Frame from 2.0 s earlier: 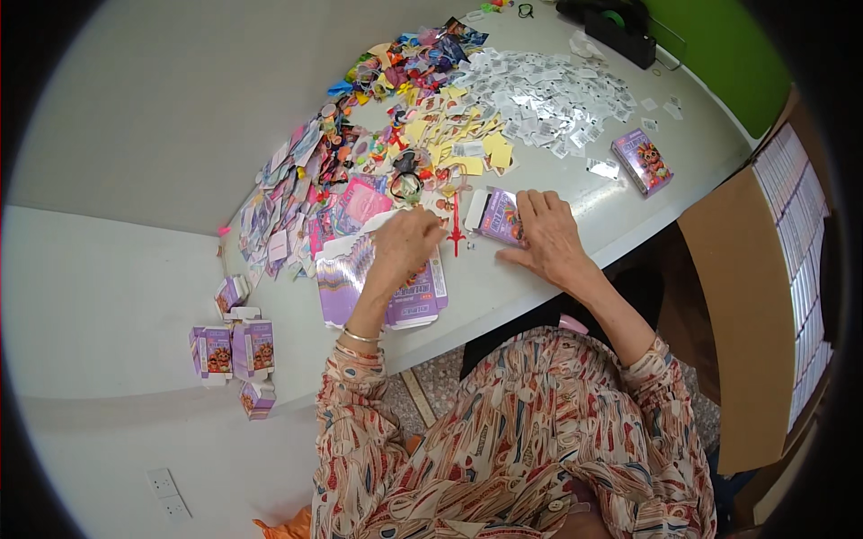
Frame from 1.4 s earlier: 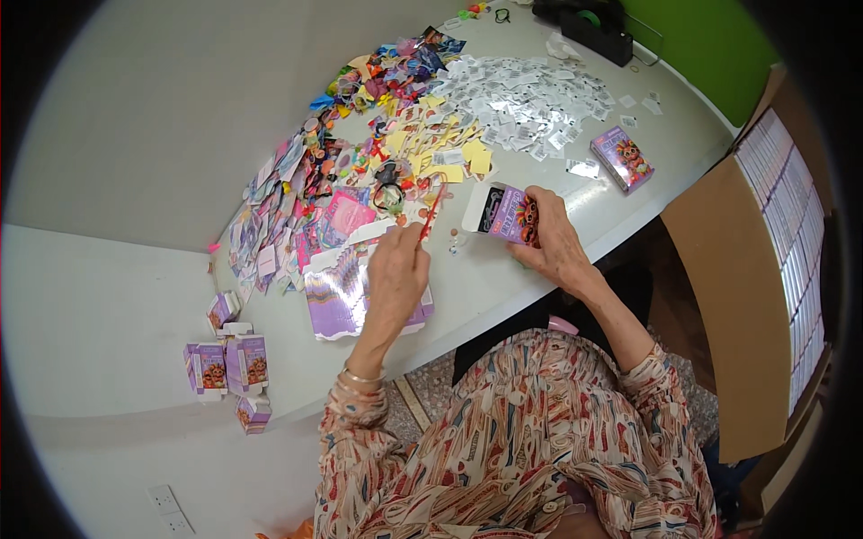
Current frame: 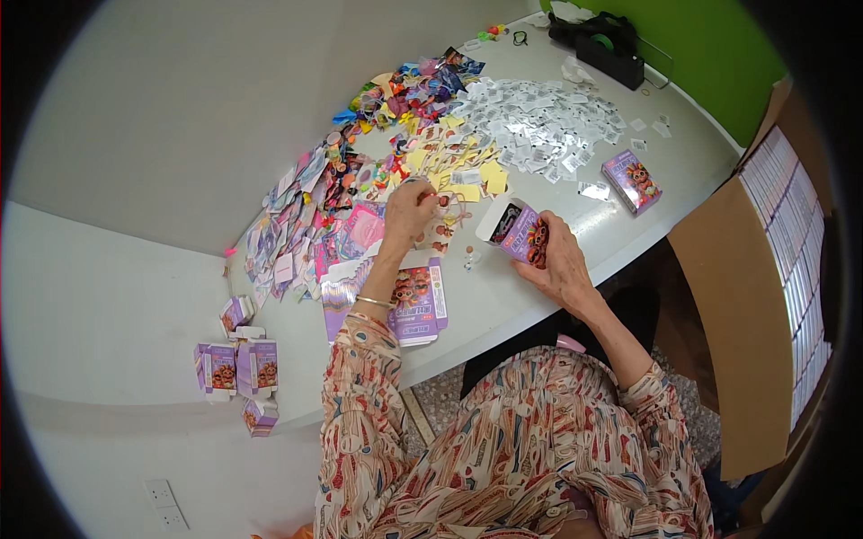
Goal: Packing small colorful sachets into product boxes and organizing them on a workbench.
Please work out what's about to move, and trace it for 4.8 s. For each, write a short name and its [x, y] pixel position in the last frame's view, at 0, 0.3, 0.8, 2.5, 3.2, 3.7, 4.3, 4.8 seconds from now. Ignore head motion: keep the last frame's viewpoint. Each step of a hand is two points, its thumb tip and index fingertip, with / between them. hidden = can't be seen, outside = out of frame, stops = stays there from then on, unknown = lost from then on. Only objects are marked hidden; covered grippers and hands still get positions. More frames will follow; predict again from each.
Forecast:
purple printed product box: [520, 232] [516, 231] [519, 230] [530, 232] [528, 237] [532, 246] [538, 248] [540, 246]
thin pink-tipped stick trinket: [434, 198] [443, 191] [490, 205] hidden hidden hidden hidden hidden
left hand: [434, 200]/[432, 192] [444, 189]/[446, 185] [486, 198]/[487, 190] [518, 227]/[513, 221] [521, 220]/[524, 214] [517, 249]/[520, 235] [520, 240]/[530, 228] [535, 255]/[533, 231]

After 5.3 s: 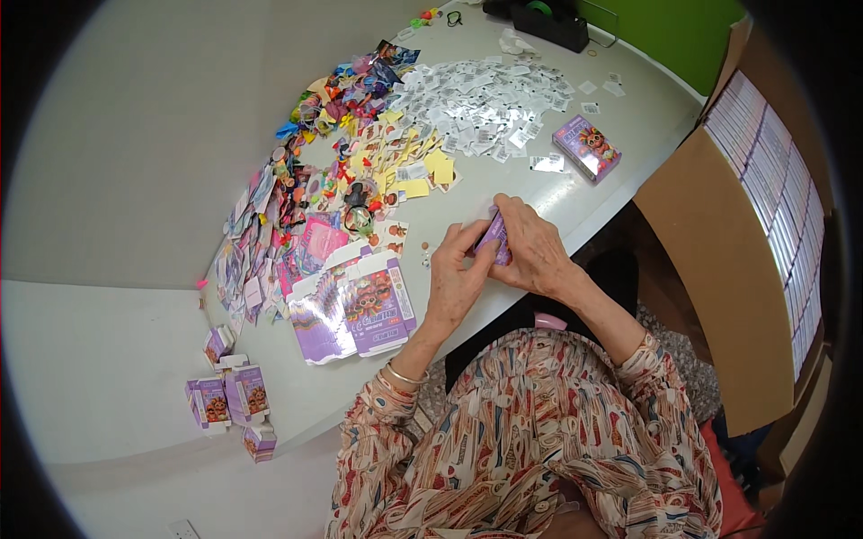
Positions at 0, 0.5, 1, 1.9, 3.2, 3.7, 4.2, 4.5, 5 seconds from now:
left hand: [494, 245]/[489, 223] [466, 233]/[460, 211] [489, 251]/[482, 226] [493, 248]/[490, 222] [491, 227]/[493, 222] [490, 220]/[494, 214] [485, 218]/[490, 212] [492, 230]/[494, 215] [491, 239]/[490, 227]
right hand: [491, 258]/[498, 197] [495, 258]/[500, 195] [502, 266]/[502, 199] [507, 260]/[511, 198] [509, 260]/[513, 199] [508, 262]/[515, 198] [506, 263]/[512, 198] [503, 260]/[508, 196] [503, 256]/[507, 200]

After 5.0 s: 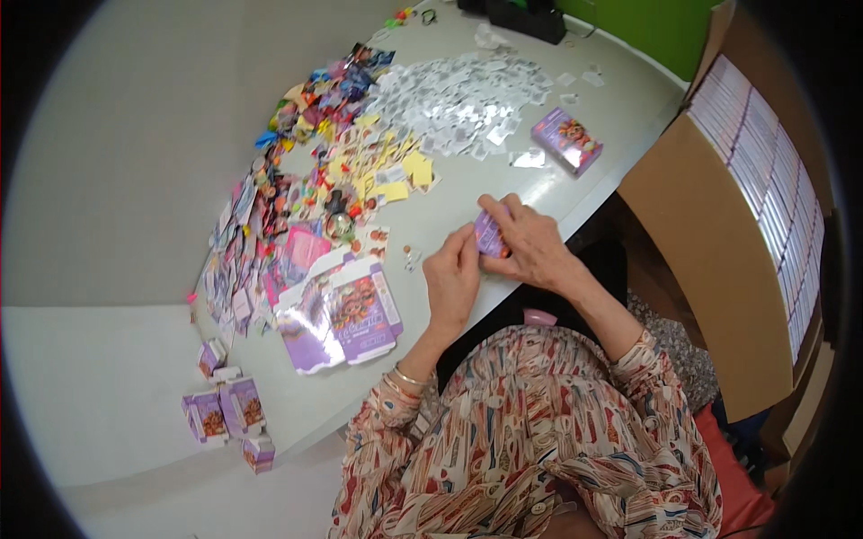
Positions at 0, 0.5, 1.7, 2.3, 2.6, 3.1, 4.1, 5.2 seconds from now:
purple printed product box: [491, 234] [504, 192] [570, 144] stops
purple printed product box: [361, 311] [361, 311] [400, 276] [444, 256] [461, 261] [470, 270] [475, 268] [495, 229]
left hand: [473, 240]/[472, 228] [458, 240]/[441, 214] [396, 244]/[386, 252] [417, 255]/[407, 235] [427, 263]/[428, 242] [449, 285]/[449, 236] [443, 259]/[446, 245] [468, 250]/[472, 241]
right hand: [486, 256]/[487, 200] [499, 216]/[510, 153] [400, 311]/[417, 240] [441, 285]/[459, 232] [455, 287]/[460, 245] [478, 303]/[467, 263] [481, 297]/[483, 258] [488, 268]/[492, 191]

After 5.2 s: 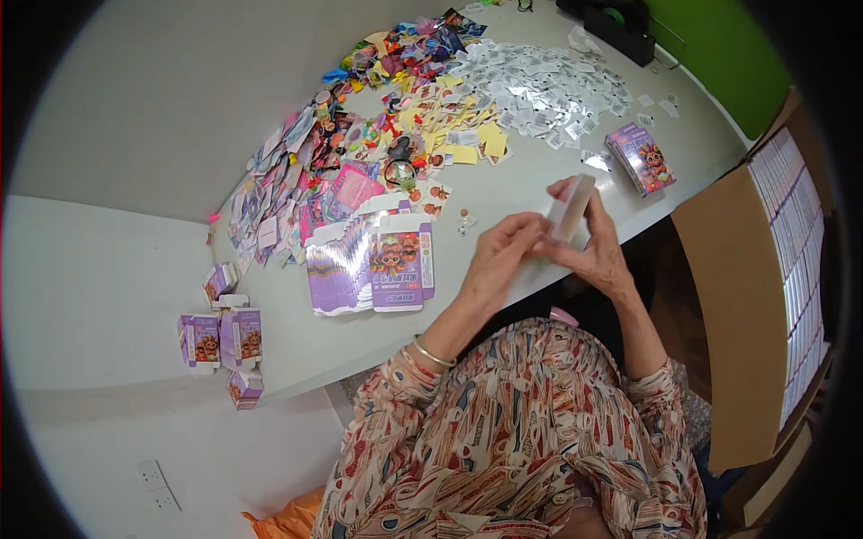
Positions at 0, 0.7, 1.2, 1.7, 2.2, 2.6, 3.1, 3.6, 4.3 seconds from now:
purple printed product box: [569, 212] [528, 229] [507, 228] [509, 228] [512, 228] stops
small silver trinket: [462, 228] [467, 221] hidden hidden hidden hidden [473, 239] [474, 232] [480, 235]
left hand: [529, 227]/[532, 220] [472, 230]/[464, 213] [474, 228]/[473, 216] [479, 225]/[473, 210] [470, 231]/[466, 213] [475, 237]/[466, 225] [469, 249]/[466, 225] [475, 243]/[471, 221] [477, 243]/[471, 225]
right hand: [547, 249]/[567, 177] [540, 258]/[548, 212] [517, 250]/[529, 223] [521, 251]/[536, 226] [523, 254]/[538, 228] [525, 255]/[534, 226] [529, 255]/[541, 226] [529, 254]/[537, 225] [532, 254]/[528, 208]

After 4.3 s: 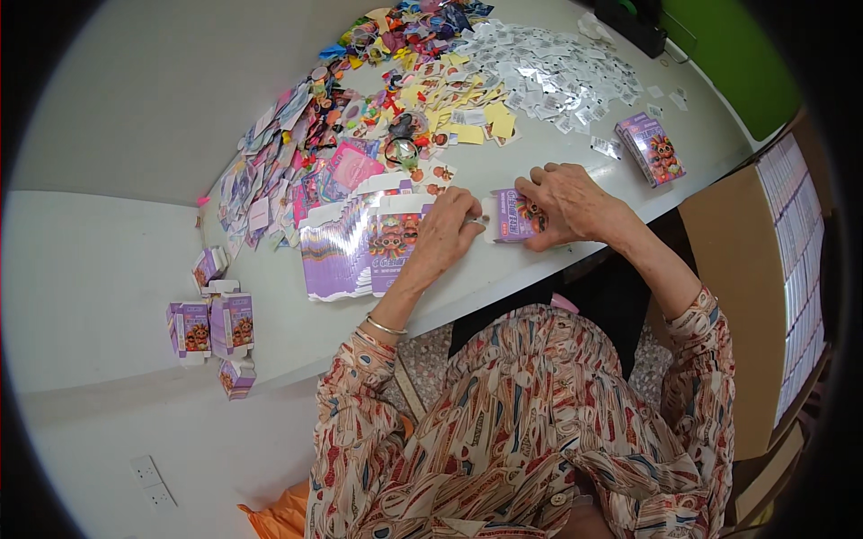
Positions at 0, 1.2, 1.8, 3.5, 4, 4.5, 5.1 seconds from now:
purple printed product box: [522, 214] [526, 211] [513, 217] [520, 183] [514, 181] [513, 189] [558, 193]
thin metal ring bracelet: hidden hidden hidden [403, 125] [375, 117] [478, 157] hidden
left hand: [479, 227]/[473, 207] [479, 227]/[474, 206] [485, 214]/[486, 207] [397, 122]/[389, 125] [370, 101]/[371, 101] [461, 139]/[462, 139] [504, 142]/[514, 143]
right hand: [537, 239]/[534, 192] [538, 237]/[547, 194] [523, 244]/[532, 203] [510, 218]/[535, 161] [507, 215]/[535, 160] [508, 223]/[535, 177] [540, 217]/[570, 169]

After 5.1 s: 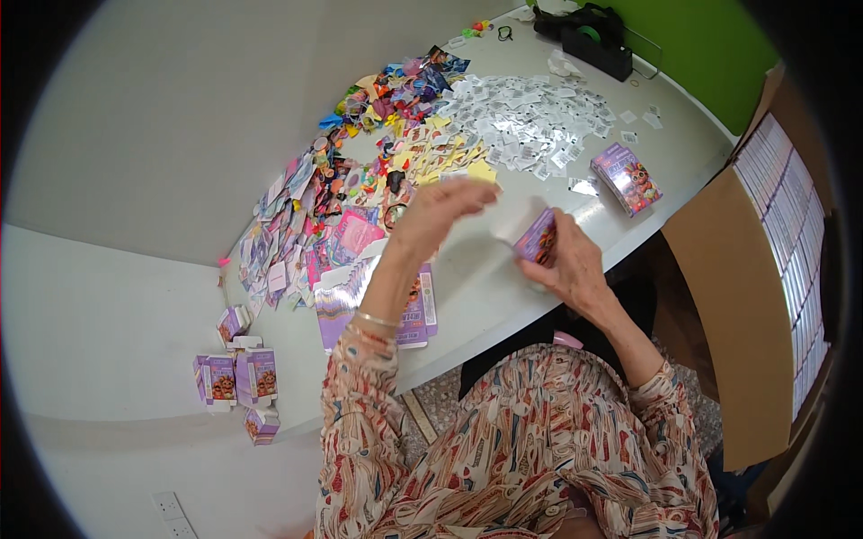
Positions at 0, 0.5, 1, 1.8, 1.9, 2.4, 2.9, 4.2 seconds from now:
purple printed product box: [538, 239] [554, 227] [552, 225] [540, 225] [542, 223] [547, 221] [524, 229] [501, 241]
pink card sachet: [359, 233] [359, 233] [359, 233] [359, 233] [359, 233] [359, 233] [359, 233] [341, 214]
left hand: [480, 200]/[491, 198] [450, 181]/[447, 170] [479, 184]/[471, 182] [503, 199]/[501, 183] [487, 187]/[484, 174] [467, 205]/[455, 205] [499, 217]/[491, 207] [322, 205]/[316, 211]
right hand: [523, 264]/[547, 214] [538, 251]/[570, 201] [538, 250]/[570, 203] [531, 256]/[559, 204] [533, 255]/[562, 203] [535, 251]/[566, 202] [520, 258]/[543, 213] [492, 267]/[512, 210]

